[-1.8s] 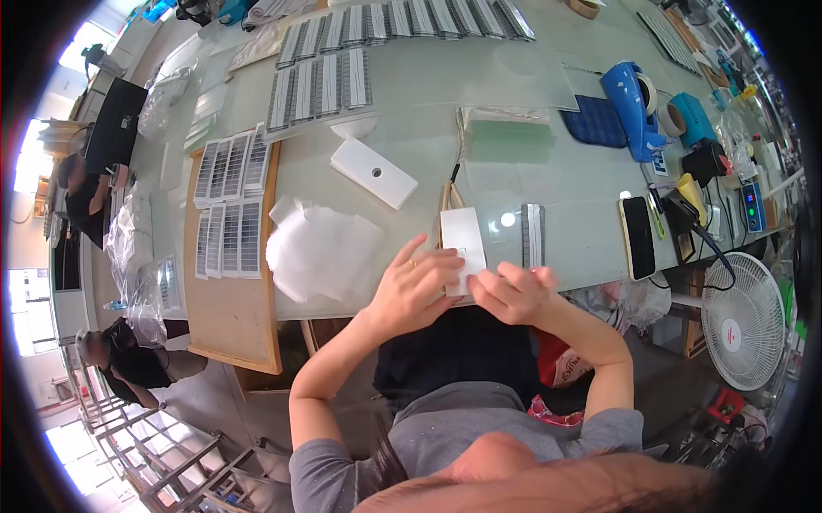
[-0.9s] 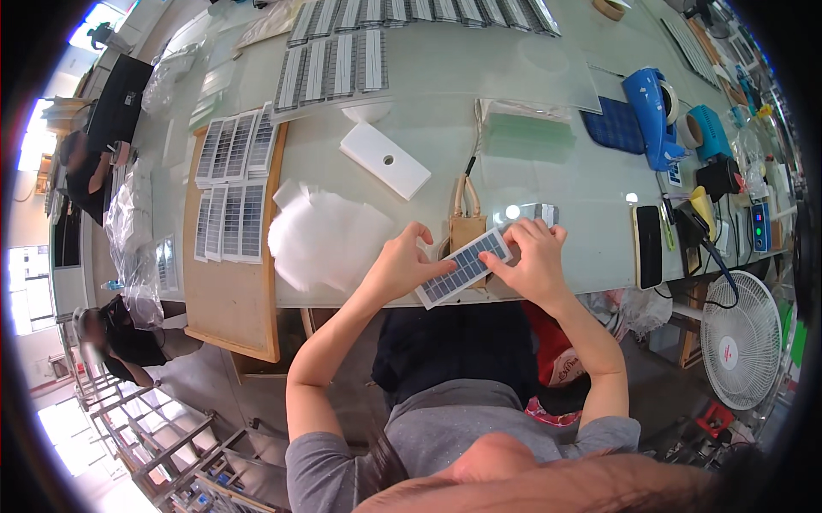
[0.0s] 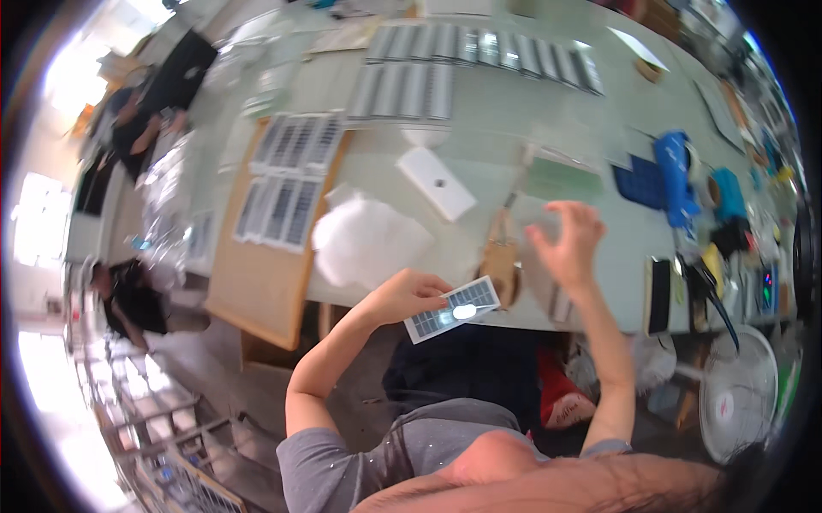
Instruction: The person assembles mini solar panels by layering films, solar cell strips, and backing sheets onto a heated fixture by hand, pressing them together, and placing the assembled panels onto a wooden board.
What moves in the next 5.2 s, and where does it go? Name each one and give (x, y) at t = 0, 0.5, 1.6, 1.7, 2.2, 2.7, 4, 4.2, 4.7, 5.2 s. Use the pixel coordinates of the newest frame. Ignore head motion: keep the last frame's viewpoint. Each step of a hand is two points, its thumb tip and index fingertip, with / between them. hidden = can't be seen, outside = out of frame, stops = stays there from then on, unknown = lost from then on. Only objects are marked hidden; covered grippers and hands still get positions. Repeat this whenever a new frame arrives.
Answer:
mini solar panel with white backing: (452, 310) (256, 200) stops
small clear glass plate: hidden (569, 178) (504, 272) (501, 276) (501, 276) (501, 276) (501, 276) (501, 276) (501, 276) hidden
translucent film sheet: hidden hidden hidden hidden (408, 244) (434, 279) (502, 275) (502, 275) (502, 275) hidden
solar cell strip: (561, 303) (561, 303) (561, 303) (561, 303) (561, 303) (561, 303) (561, 303) (561, 303) (573, 277) (520, 262)
left hand: (442, 302)/(444, 287) (246, 199)/(246, 193) (416, 257)/(408, 248) (425, 259)/(416, 251) (414, 264)/(409, 257) (445, 287)/(440, 270) (478, 326)/(488, 318) (474, 324)/(487, 319) (479, 330)/(492, 322) (472, 331)/(492, 321)
right hand: (532, 232)/(551, 209) (577, 193)/(576, 179) (497, 270)/(505, 247) (478, 272)/(482, 253) (421, 241)/(427, 229) (445, 282)/(452, 268) (522, 248)/(536, 244) (570, 257)/(585, 243) (568, 284)/(584, 250) (517, 251)/(524, 232)

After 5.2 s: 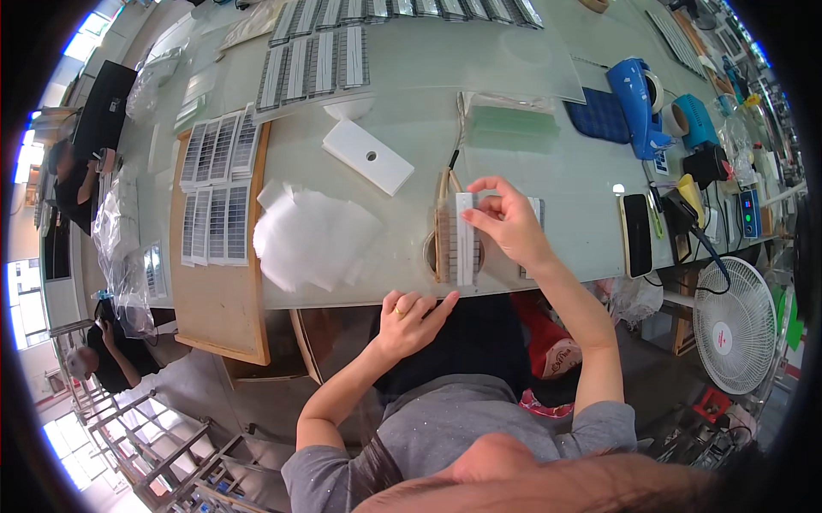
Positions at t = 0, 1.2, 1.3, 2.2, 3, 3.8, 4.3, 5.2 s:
white backing sheet with hole: (369, 156) (369, 156) (369, 156) (369, 156) (369, 156) (369, 156) (369, 154) (455, 247)
left hand: (437, 307)/(455, 294) (436, 308)/(457, 293) (436, 307)/(457, 293) (436, 308)/(457, 293) (439, 311)/(456, 296) (407, 207)/(391, 189) (393, 188)/(384, 177) (434, 299)/(445, 295)
right hand: (466, 213)/(470, 190) (456, 222)/(466, 200) (455, 219)/(466, 198) (452, 224)/(465, 203) (451, 225)/(465, 204) (451, 224)/(467, 209) (451, 225)/(466, 218) (466, 240)/(481, 238)

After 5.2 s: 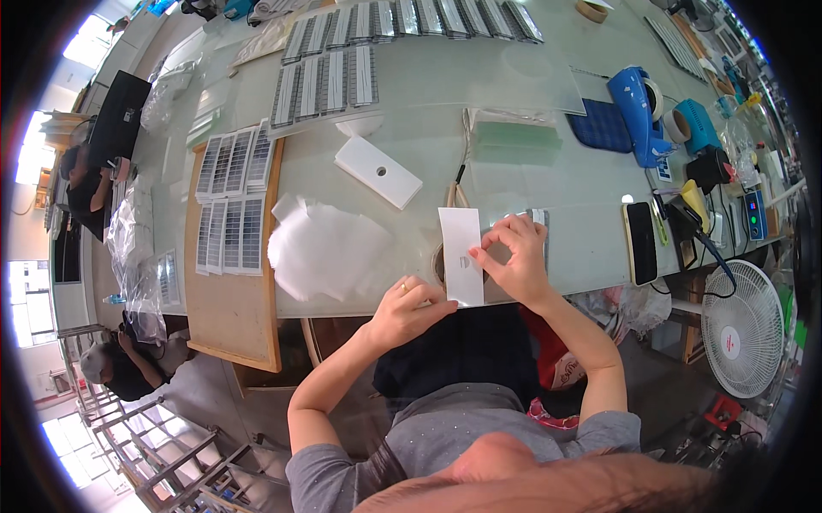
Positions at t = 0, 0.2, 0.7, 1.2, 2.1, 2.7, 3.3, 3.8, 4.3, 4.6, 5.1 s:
solar cell strip: hidden hidden hidden hidden (461, 271) (441, 287) (203, 239) stops
small clear glass plate: hidden hidden hidden hidden hidden hidden hidden hidden (496, 141) (506, 130) (462, 257)
translucent film sheet: hidden hidden hidden hidden hidden hidden hidden hidden hidden (348, 255) (365, 240)
left hand: (443, 309)/(454, 304) (442, 310)/(453, 306) (449, 309)/(454, 305) (458, 297)/(462, 281) (448, 274)/(425, 249) (432, 282)/(430, 261) (194, 246)/(193, 235) (186, 251)/(178, 242) (312, 235)/(306, 229) (351, 250)/(352, 242) (360, 231)/(369, 232)
right hand: (473, 251)/(488, 250) (475, 254)/(489, 252) (475, 252)/(490, 241) (483, 283)/(479, 280) (482, 262)/(504, 224) (477, 280)/(502, 244) (578, 508)/(587, 499) (576, 510)/(601, 501) (503, 162)/(508, 133) (518, 139)/(519, 134) (487, 216)/(487, 179)

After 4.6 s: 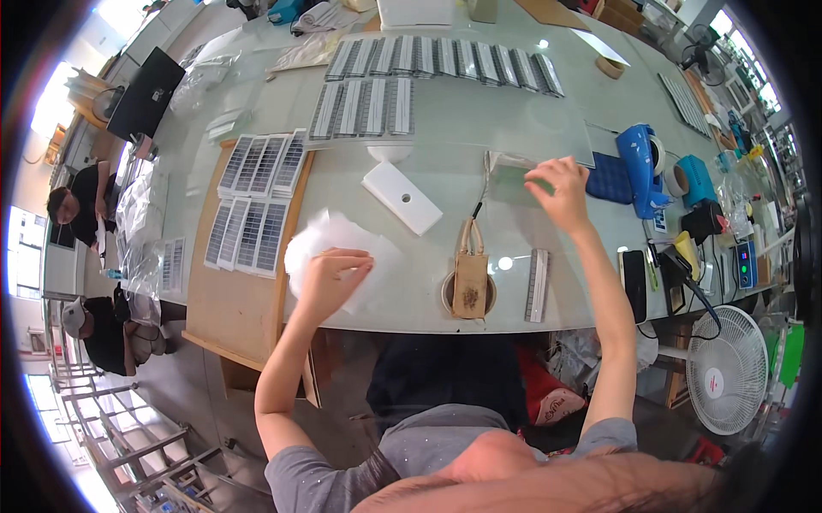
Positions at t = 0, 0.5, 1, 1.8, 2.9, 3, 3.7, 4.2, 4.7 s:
small clear glass plate: (521, 174) (470, 284) stops
translucent film sheet: (362, 271) (380, 260) (420, 284) (423, 297) (416, 286) (458, 327) (472, 290) (469, 284) (468, 280)
left hand: (366, 267)/(368, 259) (377, 250)/(384, 253) (402, 270)/(414, 264) (412, 276)/(427, 283) (387, 265)/(378, 233) (441, 295)/(425, 252) (461, 339)/(468, 333) (458, 334)/(462, 324) (451, 328)/(457, 325)
right hand: (530, 183)/(532, 179) (496, 250)/(500, 217) (431, 280)/(428, 258) (431, 289)/(427, 285) (419, 286)/(427, 272) (453, 314)/(465, 306) (474, 263)/(487, 260) (472, 259)/(483, 246) (536, 287)/(548, 252)

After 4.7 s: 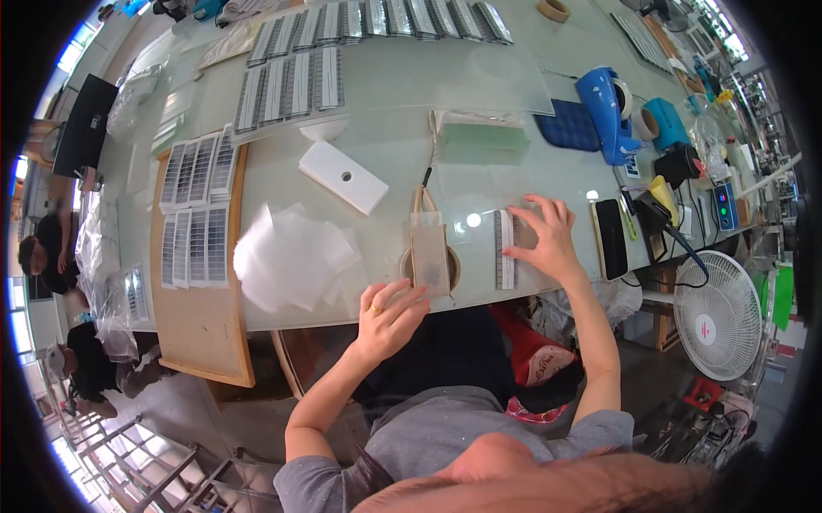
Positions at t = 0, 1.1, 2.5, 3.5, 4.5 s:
solar cell strip: (506, 250) (504, 253) (430, 254) stops
left hand: (420, 307)/(425, 304) (427, 328)/(431, 317) (431, 331)/(434, 324) unknown
right hand: (506, 250)/(514, 212) (503, 251)/(520, 216) (431, 232)/(436, 209) (428, 236)/(437, 214) (427, 240)/(438, 216)

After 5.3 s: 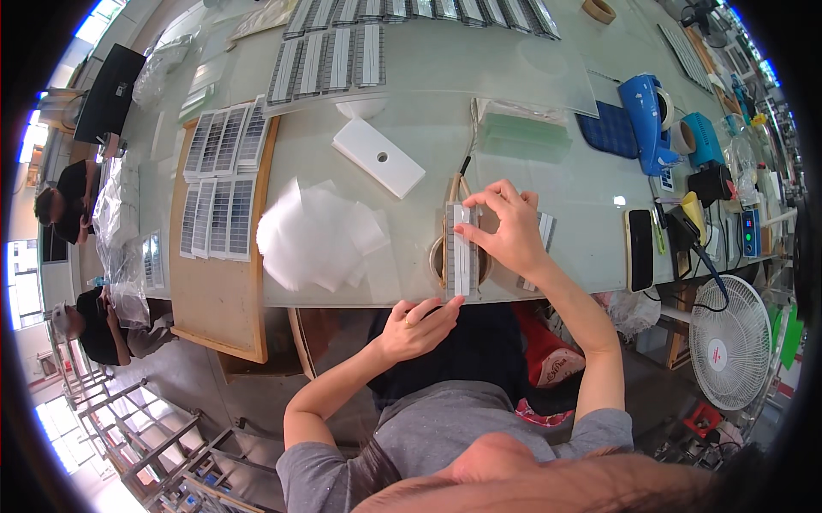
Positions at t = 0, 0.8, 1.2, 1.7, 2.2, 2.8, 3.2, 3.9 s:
solar cell strip: (461, 250) (461, 249) (461, 249) hidden hidden hidden (475, 262) (459, 262)
white backing sheet with hole: (379, 158) (379, 158) (366, 146) (468, 243) (459, 251) (462, 247) (476, 262) hidden
left hand: (444, 316)/(454, 311) (413, 194)/(394, 173) (370, 164)/(372, 159) (442, 302)/(451, 295) (438, 305)/(446, 303) (442, 297)/(448, 289) (454, 278)/(455, 236) (442, 266)/(422, 240)
right hand: (457, 231)/(472, 210) (467, 218)/(483, 197) (485, 210)/(494, 200) (472, 242)/(475, 238) (462, 247)/(483, 240) (465, 270)/(490, 236) (491, 265)/(499, 265) (479, 251)/(504, 210)

